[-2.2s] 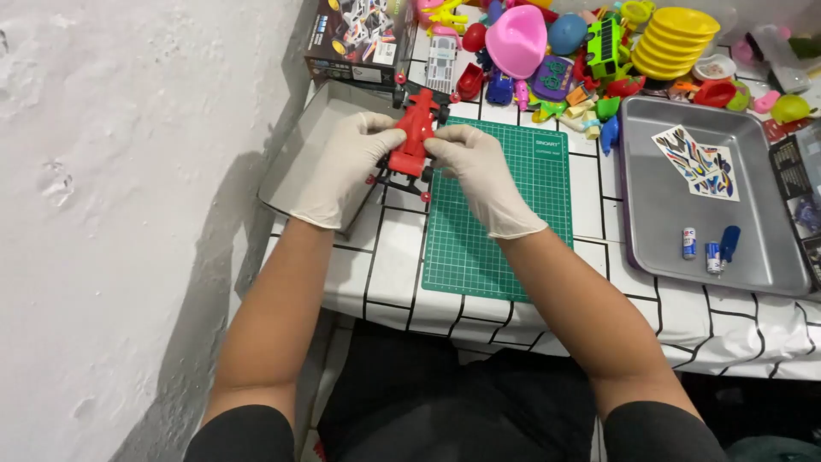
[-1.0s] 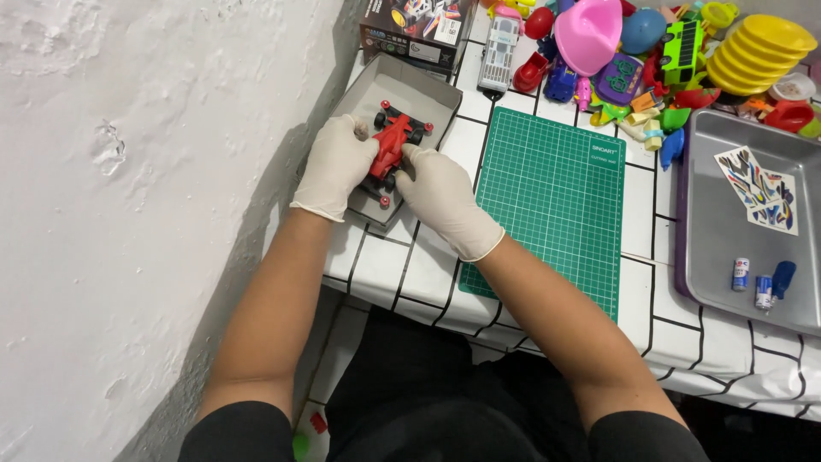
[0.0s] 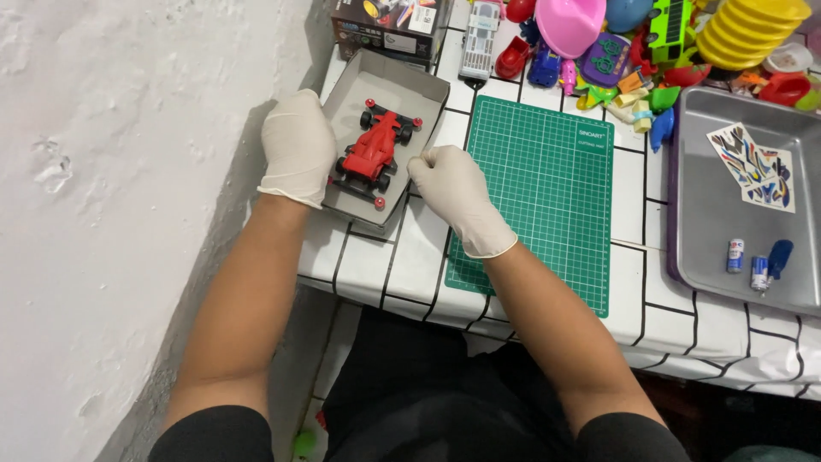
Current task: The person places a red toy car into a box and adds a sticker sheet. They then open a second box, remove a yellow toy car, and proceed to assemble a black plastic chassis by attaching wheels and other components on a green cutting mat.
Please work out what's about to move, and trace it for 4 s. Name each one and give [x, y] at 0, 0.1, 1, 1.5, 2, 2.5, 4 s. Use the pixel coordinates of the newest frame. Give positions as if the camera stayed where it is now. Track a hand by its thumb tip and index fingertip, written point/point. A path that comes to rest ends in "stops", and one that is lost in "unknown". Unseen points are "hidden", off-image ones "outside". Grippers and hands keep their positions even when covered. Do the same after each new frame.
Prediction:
red toy car: [375, 148] [388, 148] [538, 202] stops
gray open cardboard box: [376, 137] [390, 137] [535, 193] stops
sticker sheet with striped decals: [735, 153] [735, 153] [735, 153] [735, 153] [729, 151] [732, 148] [521, 188]
left hand: [313, 121]/[314, 120] [325, 122]/[324, 120] [484, 198]/[488, 192] [514, 164]/[496, 120] [684, 253]/[714, 190] [672, 262]/[681, 222] [497, 200]/[493, 174]
right hand: [416, 170]/[420, 189] [430, 170]/[432, 190] [587, 218]/[587, 237] [644, 199]/[637, 197] [716, 167]/[755, 164] [713, 172]/[754, 159] [581, 232]/[599, 204]

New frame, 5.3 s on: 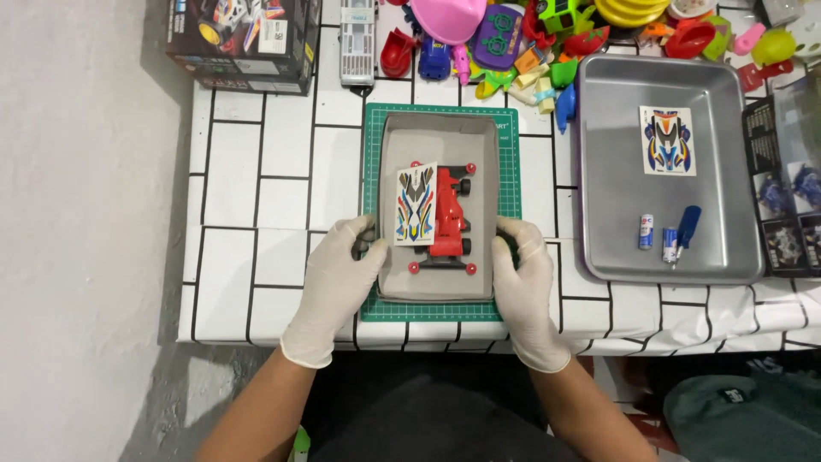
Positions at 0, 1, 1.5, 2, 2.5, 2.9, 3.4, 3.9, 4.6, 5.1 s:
red toy car: [444, 216] [450, 201] [578, 223] outside outside outside hidden hidden hidden hidden
gray open cardboard box: [437, 207] [439, 199] [563, 214] outside outside outside hidden hidden hidden outside
sticker sheet with striped decals: [414, 205] [423, 174] [571, 177] outside outside hidden hidden hidden hidden hidden
left hand: [386, 239]/[374, 220] [380, 208]/[377, 204] [473, 212]/[466, 199] [730, 293]/[732, 277] outside outside outside outside outside outside
right hand: [495, 239]/[493, 220] [492, 223]/[495, 208] [616, 266]/[625, 246] outside outside outside outside unknown

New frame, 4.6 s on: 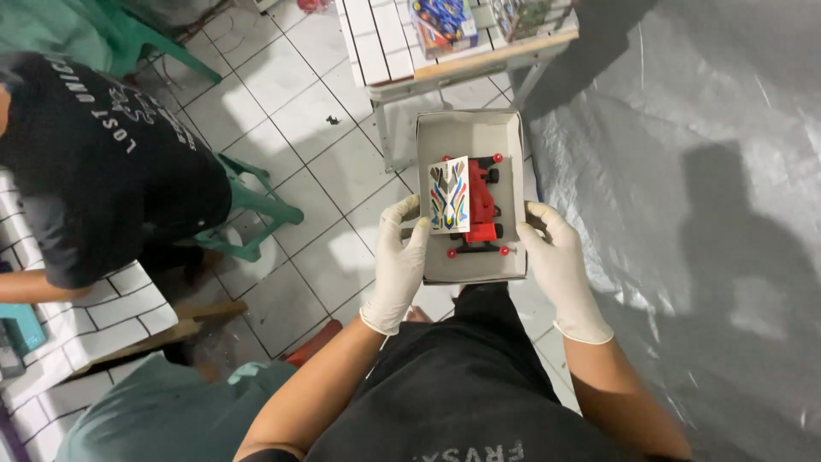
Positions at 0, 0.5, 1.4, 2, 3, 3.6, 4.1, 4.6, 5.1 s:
red toy car: [476, 204] outside outside outside outside hidden hidden hidden hidden
gray open cardboard box: [472, 198] outside outside outside outside hidden hidden hidden hidden
sticker sheet with striped decals: [449, 196] outside outside outside outside hidden hidden hidden hidden
left hand: [424, 218]/[414, 198] [447, 63]/[436, 48] [425, 12]/[411, 7] [424, 8]/[407, 10] [442, 226]/[387, 234] outside outside outside outside
right hand: [514, 224]/[520, 204] [522, 46]/[524, 36] outside [474, 0]/outside [428, 198]/[409, 168] [475, 438]/[429, 424] outside outside outside

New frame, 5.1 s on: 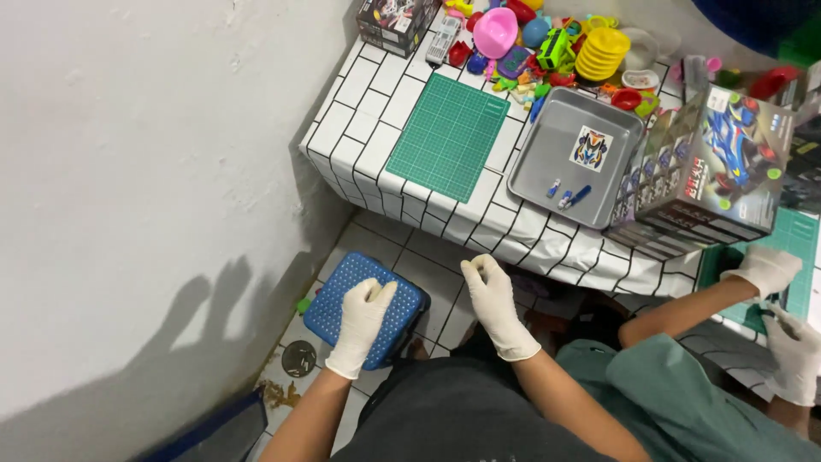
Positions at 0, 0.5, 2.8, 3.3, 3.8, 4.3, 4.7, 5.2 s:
dark box lid with white race car picture: [391, 13] [391, 13] [391, 13] [391, 13] [391, 13] [391, 13] [391, 13] outside
left hand: [394, 282]/[374, 302] [450, 171]/[444, 171] [385, 136]/[385, 111] [388, 129]/[384, 106] [393, 131]/[384, 107] [374, 101]/[376, 91] [355, 23]/[345, 15] [363, 17]/[359, 8]
right hand: [465, 265]/[466, 275] [488, 184]/[487, 188] unknown

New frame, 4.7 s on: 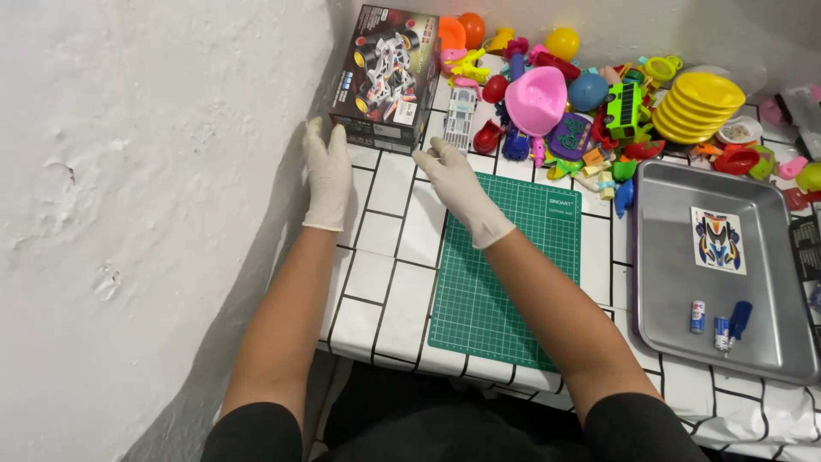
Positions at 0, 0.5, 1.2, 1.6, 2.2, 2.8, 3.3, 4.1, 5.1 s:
dark box lid with white race car picture: [386, 68] [391, 70] [405, 187] [399, 228] [399, 227] [398, 224] [389, 218] [360, 220] [395, 230]
gray cardboard box base: hidden hidden hidden hidden hidden hidden [439, 235] [516, 231] [738, 224]
yellow toy car body: hidden hidden hidden hidden hidden hidden hidden [507, 270] [719, 259]
black plastic chassis: hidden hidden hidden hidden hidden hidden hidden [483, 219] [702, 208]
small sticker sheet with red decals: hidden hidden hidden hidden hidden hidden hidden [520, 199] [753, 183]
left hand: [338, 126]/[317, 116] [344, 113]/[334, 101] [366, 206]/[362, 198] [363, 252]/[358, 242] [363, 255]/[354, 247] [393, 319]/[365, 234] [382, 298]/[355, 247] [339, 293]/[356, 282] [347, 283]/[364, 290]
right hand: [418, 152]/[434, 140] [400, 119]/[408, 113] [422, 280]/[442, 231] [421, 313]/[434, 267] [427, 298]/[445, 268] [449, 297]/[445, 263] [442, 270]/[452, 260] [581, 253]/[573, 233] [820, 244]/[787, 219]

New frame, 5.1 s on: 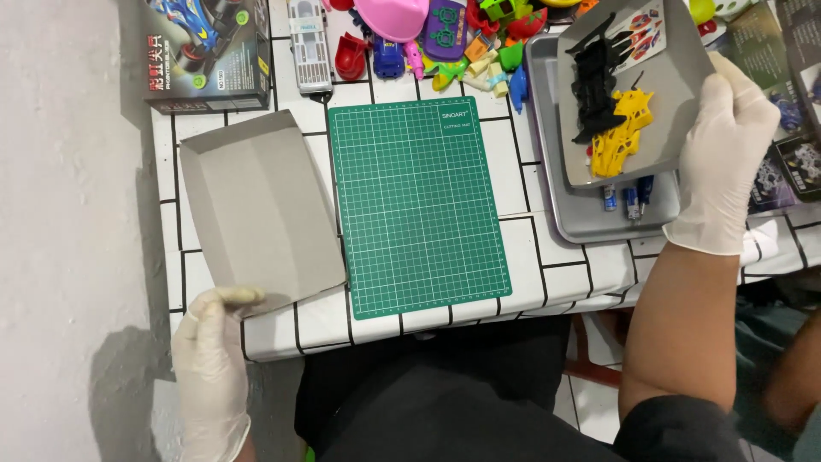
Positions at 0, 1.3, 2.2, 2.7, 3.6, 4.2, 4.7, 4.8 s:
dark box lid with white race car picture: [262, 213] [265, 217] [268, 216] [233, 234] [252, 237] [258, 219] [261, 208] [260, 207]
gray cardboard box base: [631, 87] [619, 71] [701, 69] [396, 165] [256, 227] [260, 212] [263, 202] [262, 202]
yellow toy car body: [620, 132] [586, 149] stops
black plastic chassis: [594, 80] [554, 124] stops
small sticker sheet with red decals: [639, 35] [568, 71] [556, 79] stops
left hand: [221, 299]/[249, 296] [317, 302]/[323, 299] [317, 309]/[320, 309] [338, 339]/[251, 266] [252, 319]/[190, 272] [252, 292]/[197, 250] [249, 285]/[201, 251] [251, 285]/[202, 252]
right hand: [712, 88]/[678, 68] [626, 115]/[642, 82] [736, 96]/[770, 71] [468, 213]/[467, 178] [333, 300]/[330, 229] [331, 290]/[336, 219] [332, 281]/[334, 217] [331, 282]/[334, 219]

